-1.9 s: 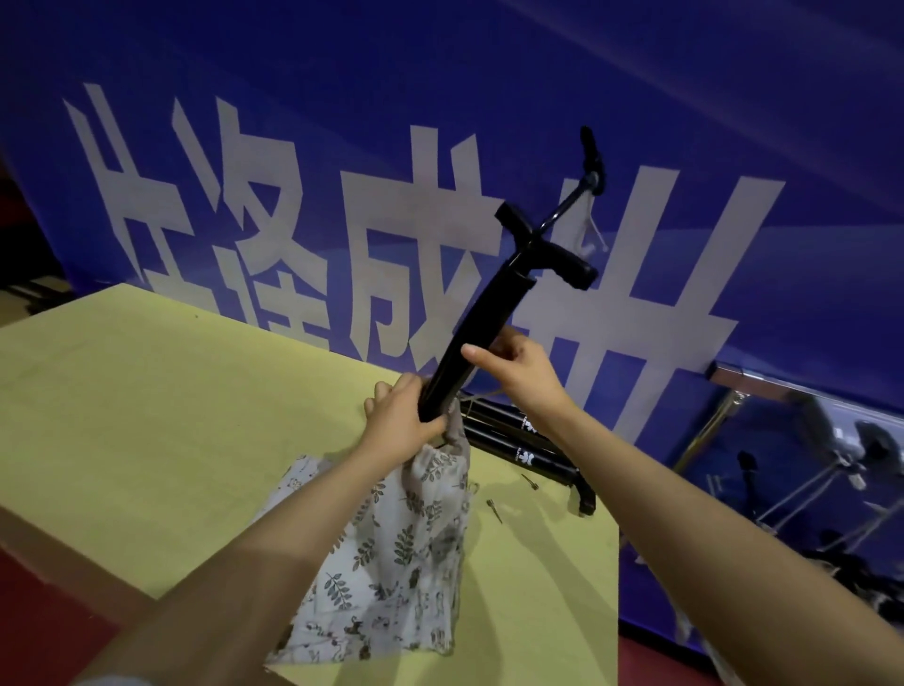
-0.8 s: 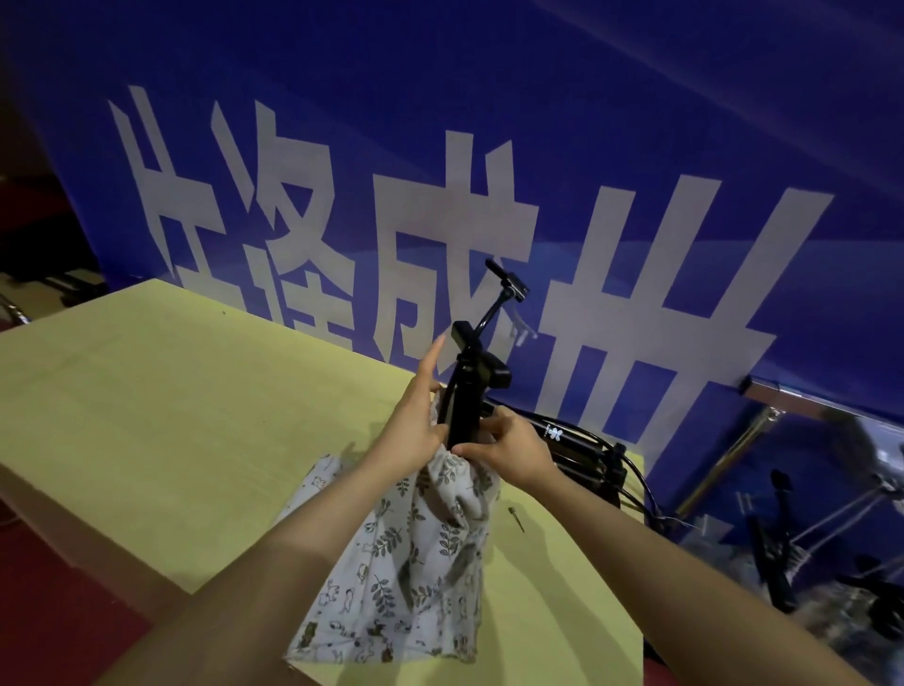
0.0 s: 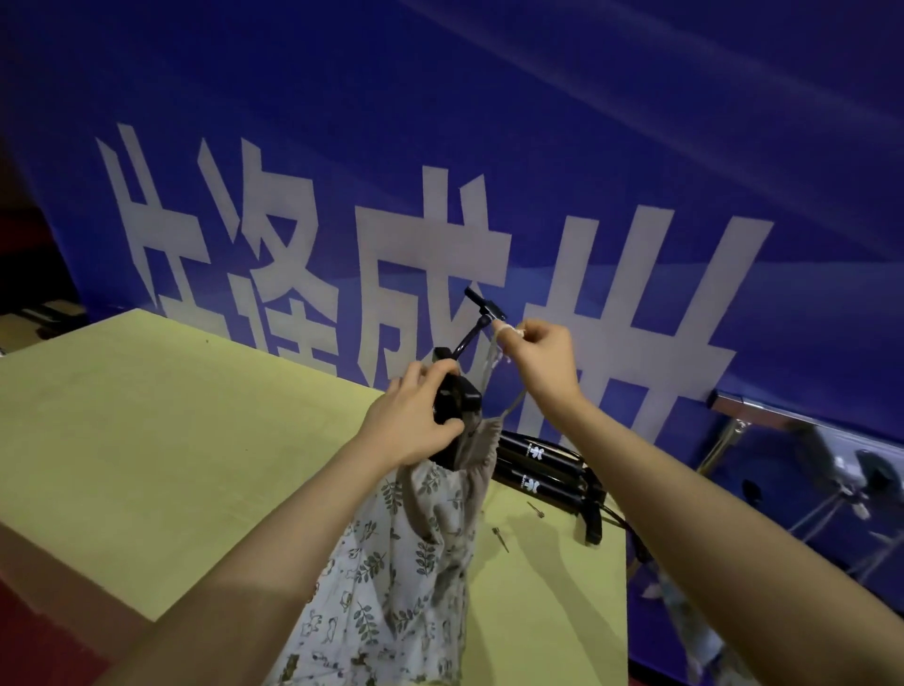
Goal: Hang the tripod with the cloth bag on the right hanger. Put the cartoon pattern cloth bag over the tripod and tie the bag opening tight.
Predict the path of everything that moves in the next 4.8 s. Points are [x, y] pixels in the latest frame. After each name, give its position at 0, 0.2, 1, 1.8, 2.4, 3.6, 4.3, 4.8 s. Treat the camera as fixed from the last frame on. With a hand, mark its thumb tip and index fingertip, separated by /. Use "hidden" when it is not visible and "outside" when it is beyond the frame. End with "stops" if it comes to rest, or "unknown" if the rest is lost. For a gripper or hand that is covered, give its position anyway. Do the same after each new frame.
black hand pump with T-handle: [452, 424] [461, 413] [486, 407] [625, 450] outside outside outside outside
leaf-pattern cloth bag: [417, 552] [424, 546] [444, 510] [578, 538] outside outside outside outside
left hand: [460, 415]/[457, 365] [487, 412]/[467, 366] [519, 369]/[481, 365] [707, 367]/[599, 305] outside outside outside [811, 571]/[846, 592]
right hand: [498, 320]/[507, 355] [493, 296]/[503, 327] [539, 207]/[512, 250] [790, 180]/[726, 239] outside outside outside [903, 592]/outside

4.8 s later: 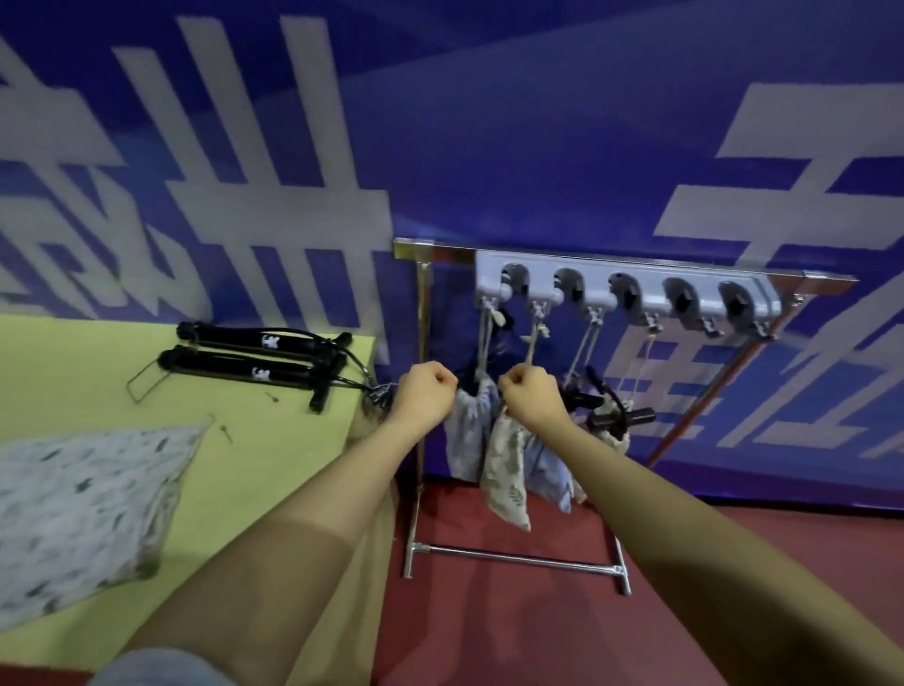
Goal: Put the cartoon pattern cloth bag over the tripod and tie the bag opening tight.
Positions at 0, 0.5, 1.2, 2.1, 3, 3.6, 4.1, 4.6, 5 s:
black hand pump with T-handle: [247, 371] [247, 371] [247, 371] [247, 371] [247, 371] [247, 371] [222, 362] [208, 368] [176, 356]
cartoon-pattern cloth bag: [85, 516] [85, 516] [30, 521] [44, 517] [69, 513] [68, 515] [87, 512] [74, 508] [68, 513]
small metal inflation needle: [226, 433] hidden hidden hidden [189, 404] hidden hidden hidden hidden
left hand: [440, 384]/[456, 393] [226, 397]/[245, 401] [143, 467]/[137, 462] [117, 438]/[131, 431] [87, 444]/[111, 382] [118, 408]/[121, 367] [122, 402]/[134, 372] [107, 397]/[116, 369] [104, 413]/[122, 373]
right hand: [505, 379]/[506, 396] [292, 379]/[289, 393] [200, 440]/[185, 450] [136, 410]/[135, 416] [195, 406]/[200, 410] [175, 382]/[180, 382] [234, 381]/[243, 349] [210, 386]/[225, 351] [180, 378]/[201, 342]

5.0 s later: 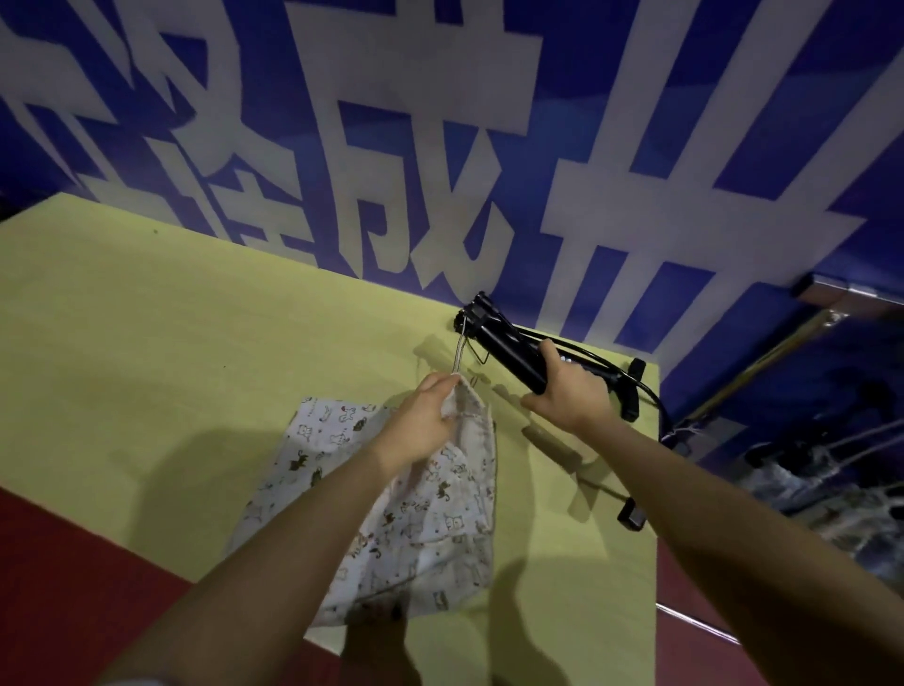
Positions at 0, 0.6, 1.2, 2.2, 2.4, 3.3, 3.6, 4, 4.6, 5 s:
black hand pump with T-handle: [544, 375] [574, 415] [520, 454] [485, 292] [463, 276] [477, 310] [482, 309] [446, 310] [412, 306] [417, 314]
cartoon-pattern cloth bag: [395, 509] [396, 518] [392, 537] [390, 516] [388, 515] [397, 501] [393, 464] [383, 459] [393, 450] [381, 440]
left hand: [449, 416]/[457, 371] [435, 446]/[444, 367] [434, 466]/[450, 370] [454, 366]/[429, 363] [441, 362]/[416, 365] [429, 413]/[427, 365] [410, 332]/[406, 310] [410, 299]/[412, 216] [355, 314]/[421, 225] [363, 291]/[446, 250]
right hand: [517, 391]/[537, 352] [548, 433]/[564, 388] [509, 470]/[484, 429] [452, 409]/[455, 404] [451, 407]/[450, 400] [461, 313]/[469, 296] [452, 327]/[462, 317] [400, 337]/[438, 309] [496, 324]/[470, 296] [491, 182]/[489, 193]

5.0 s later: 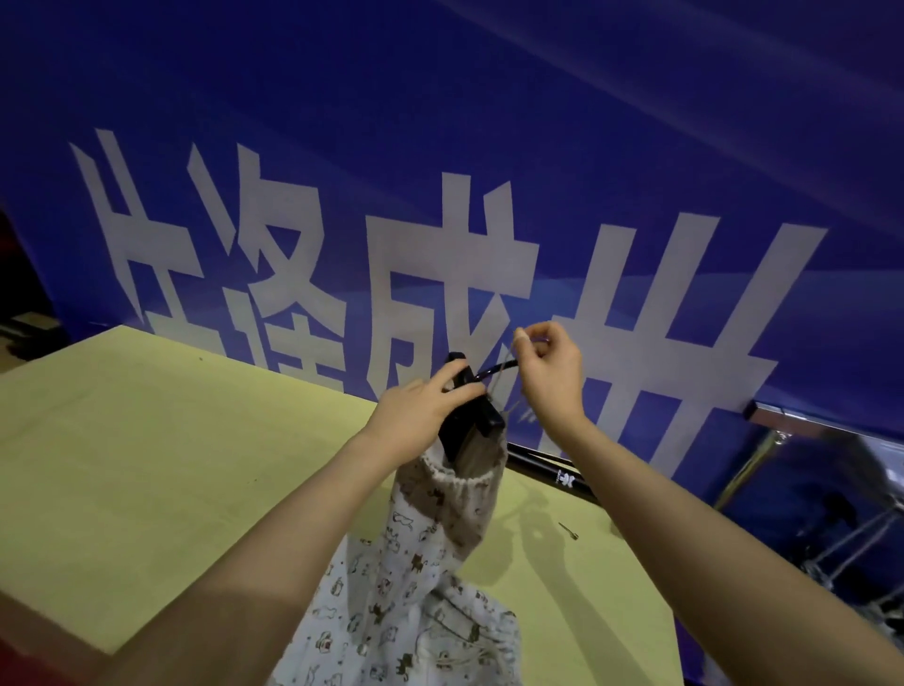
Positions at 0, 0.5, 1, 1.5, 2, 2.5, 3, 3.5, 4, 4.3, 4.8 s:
black hand pump with T-handle: [463, 421] [456, 411] [450, 396] [481, 405] [632, 382] [735, 477] [794, 557] outside outside outside outside
cartoon-pattern cloth bag: [431, 530] [441, 524] [432, 533] [505, 522] [637, 542] [720, 640] outside outside outside outside outside
left hand: [421, 404]/[485, 374] [446, 385]/[467, 384] [465, 394]/[455, 374] [510, 361]/[482, 361] [711, 397]/[669, 368] [855, 516]/[778, 485] outside/[880, 598] outside outside outside outside
right hand: [520, 330]/[518, 337] [476, 432]/[505, 414] [519, 368]/[513, 387] [520, 262]/[503, 291] [741, 271]/[711, 292] outside outside outside outside outside outside

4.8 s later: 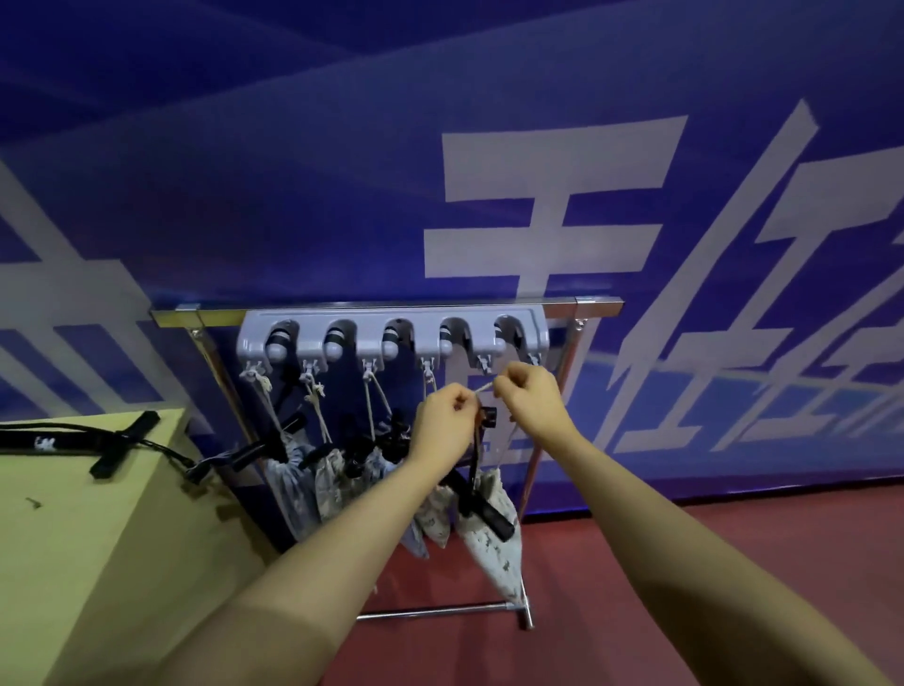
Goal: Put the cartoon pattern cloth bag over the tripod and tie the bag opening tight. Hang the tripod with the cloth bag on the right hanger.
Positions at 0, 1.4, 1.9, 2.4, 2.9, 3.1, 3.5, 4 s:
black hand pump with T-handle: [480, 509] [464, 465] [464, 465] hidden hidden hidden hidden hidden
cartoon-pattern cloth bag: [494, 545] [476, 499] [476, 499] hidden hidden hidden hidden hidden
left hand: [472, 397]/[480, 408] [218, 493]/[221, 506] outside outside outside outside outside outside
right hand: [496, 380]/[508, 395] [287, 482]/[283, 497] outside outside outside outside outside outside

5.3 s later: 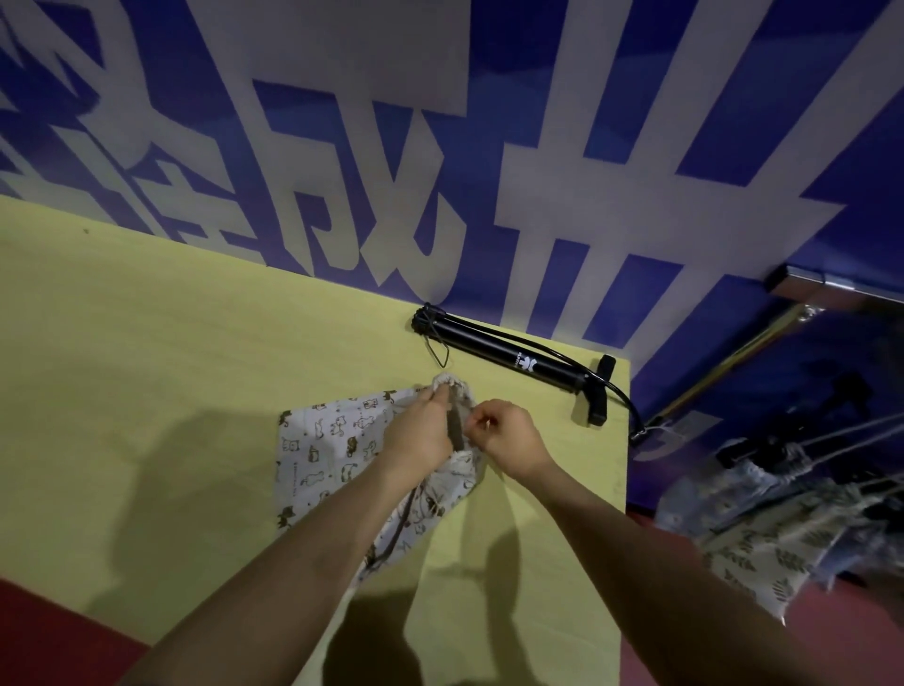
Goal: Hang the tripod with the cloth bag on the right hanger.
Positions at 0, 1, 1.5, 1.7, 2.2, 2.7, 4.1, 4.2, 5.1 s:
black hand pump with T-handle: [508, 356] [509, 352] [525, 376] [540, 394] [532, 450] [521, 450] [459, 273] [433, 273] [452, 300]
cartoon-pattern cloth bag: [374, 467] [369, 457] [368, 455] [366, 458] [357, 485] [347, 505] [362, 487] [364, 486] [421, 457]
left hand: [435, 435]/[442, 376] [419, 387]/[430, 346] [422, 414]/[448, 381] [427, 429]/[444, 373] [409, 459]/[419, 374] [388, 486]/[427, 392] [422, 401]/[405, 371] [409, 397]/[385, 372] [389, 387]/[376, 340]
right hand: [469, 427]/[461, 431] [487, 364]/[497, 332] [513, 395]/[526, 360] [520, 409]/[535, 375] [523, 468]/[517, 416] [518, 454]/[490, 404] [409, 416]/[424, 415] [431, 408]/[429, 412] [405, 332]/[425, 330]

